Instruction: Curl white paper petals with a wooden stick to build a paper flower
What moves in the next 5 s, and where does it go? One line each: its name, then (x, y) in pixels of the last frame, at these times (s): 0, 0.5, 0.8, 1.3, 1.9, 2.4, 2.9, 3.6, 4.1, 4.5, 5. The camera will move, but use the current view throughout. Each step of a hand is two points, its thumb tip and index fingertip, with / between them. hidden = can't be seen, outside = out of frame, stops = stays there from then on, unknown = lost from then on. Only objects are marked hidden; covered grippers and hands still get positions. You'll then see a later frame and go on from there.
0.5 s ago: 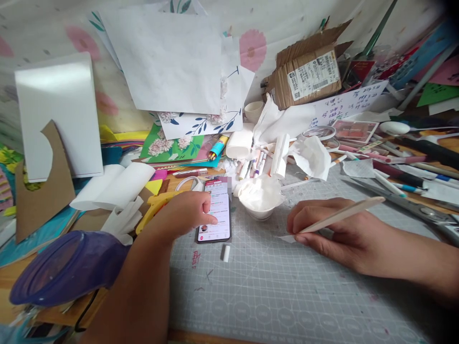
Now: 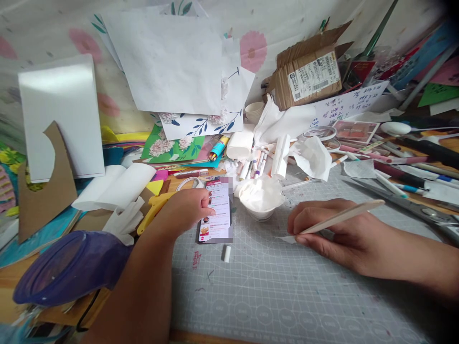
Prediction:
flat wooden craft stick: (340, 218) (339, 220) (338, 221) (339, 220) (338, 220) (342, 216) (340, 219) (337, 222) (336, 222) (334, 219) (327, 217)
left hand: (210, 211)/(199, 211) (205, 203)/(196, 206) (210, 214)/(202, 210) (207, 199)/(197, 205) (204, 192)/(201, 198) (192, 182)/(197, 180) (211, 215)/(212, 197) (198, 193)/(209, 182) (200, 197)/(214, 185) (191, 184)/(201, 180) (198, 234)/(206, 220)

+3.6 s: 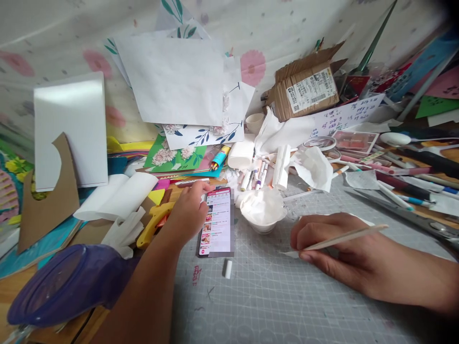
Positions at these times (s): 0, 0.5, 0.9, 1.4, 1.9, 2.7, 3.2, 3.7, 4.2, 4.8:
flat wooden craft stick: (342, 238) (341, 238) (338, 235) (331, 232) (327, 227) (339, 232) stops
left hand: (200, 203)/(211, 192) (201, 208)/(216, 195) (193, 195)/(203, 191) (198, 247)/(207, 232) (205, 230)/(212, 213) (207, 203)/(217, 192) (204, 203)/(212, 192) (194, 220)/(202, 209) (206, 249)/(217, 238) (212, 252)/(224, 241)
right hand: (304, 252)/(303, 264) (304, 251)/(303, 263) (301, 252)/(302, 262) (301, 250)/(303, 259) (299, 246)/(300, 255) (303, 247)/(308, 260) (304, 246)/(307, 261) (306, 248)/(312, 263) (304, 247)/(307, 260) (305, 247)/(306, 260)

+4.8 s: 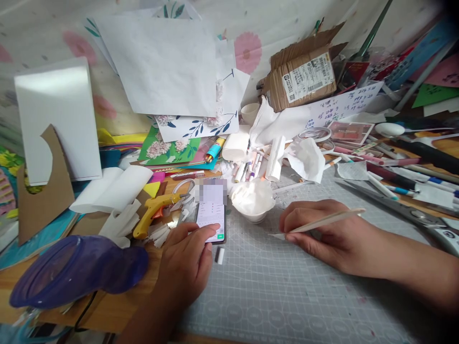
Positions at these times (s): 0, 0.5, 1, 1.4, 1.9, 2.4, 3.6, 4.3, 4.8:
left hand: (204, 241)/(216, 230) (188, 240)/(195, 230) (207, 240)/(215, 221) (193, 241)/(201, 228) (193, 245)/(202, 231) (203, 245)/(213, 228) (204, 255)/(213, 247) (206, 256)/(215, 250) (202, 248)/(208, 241)

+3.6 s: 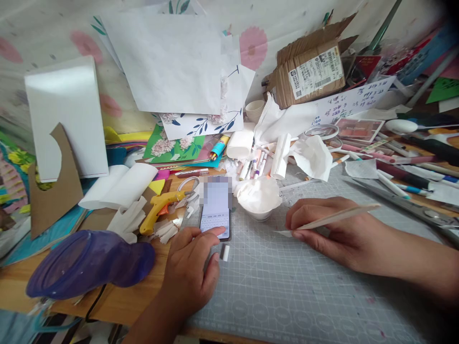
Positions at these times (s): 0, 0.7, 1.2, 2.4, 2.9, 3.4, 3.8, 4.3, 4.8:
flat wooden craft stick: (336, 218) (336, 218) (336, 218) (342, 205) (339, 207) (345, 207) (342, 208) (352, 181) (344, 188)
small white paper petal: (285, 233) (286, 232) (286, 232) (289, 236) (287, 235) (289, 236) (289, 235) (300, 237) (294, 247)
left hand: (210, 251)/(219, 244) (212, 252)/(221, 246) (208, 245)/(214, 237) (182, 195)/(187, 189) (200, 214)/(196, 210) (211, 215)/(203, 208) (220, 228)/(215, 215) (297, 255)/(290, 220) (291, 251)/(284, 257)
right hand: (297, 233)/(298, 244) (297, 234)/(299, 243) (297, 233)/(297, 243) (300, 232)/(299, 239) (298, 231)/(296, 238) (301, 232)/(298, 240) (299, 231)/(297, 239) (307, 217)/(308, 224) (305, 225)/(303, 236)

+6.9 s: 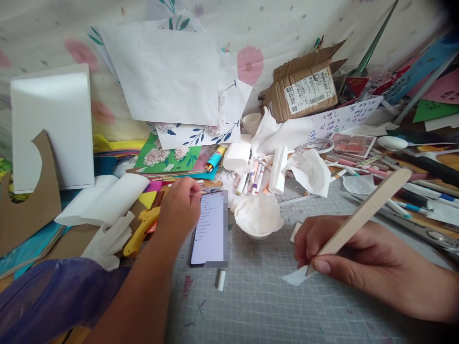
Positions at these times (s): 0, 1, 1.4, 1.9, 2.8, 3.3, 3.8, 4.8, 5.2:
flat wooden craft stick: (358, 221) (367, 213) (355, 222) (352, 222) (354, 220) (350, 221) (349, 218) (348, 223) (348, 225)
left hand: (194, 195)/(198, 196) (292, 277)/(282, 275) (297, 278)/(285, 287) (295, 269)/(290, 292) (294, 283)/(286, 289) (291, 274)/(285, 283) (295, 272)/(282, 282) (291, 279)/(286, 291) (297, 285)/(286, 299)
right hand: (311, 263)/(315, 274) (320, 255)/(324, 264) (311, 263)/(312, 274) (309, 263)/(309, 275) (312, 265)/(312, 273) (310, 265)/(307, 271) (307, 258)/(309, 268) (307, 265)/(308, 273) (307, 268)/(307, 273)

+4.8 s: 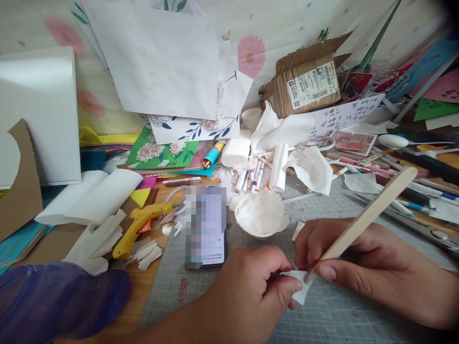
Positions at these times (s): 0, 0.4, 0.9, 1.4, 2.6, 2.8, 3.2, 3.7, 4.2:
flat wooden craft stick: (361, 223) (361, 226) (361, 223) (360, 223) (377, 228) (372, 229) (364, 213) (368, 215) (370, 214)
small white paper petal: (298, 285) (298, 284) (299, 287) (299, 285) (309, 297) (312, 300) (318, 289) (322, 297) (323, 296)
left hand: (295, 282)/(290, 295) (301, 288)/(289, 304) (182, 201)/(191, 202) unknown
right hand: (316, 269)/(316, 277) (315, 272)/(316, 277) (314, 267)/(316, 279) (315, 266)/(319, 278) (330, 282)/(331, 291) (325, 286)/(329, 295) (325, 261)/(324, 266) (325, 265)/(322, 266) (328, 264)/(324, 265)

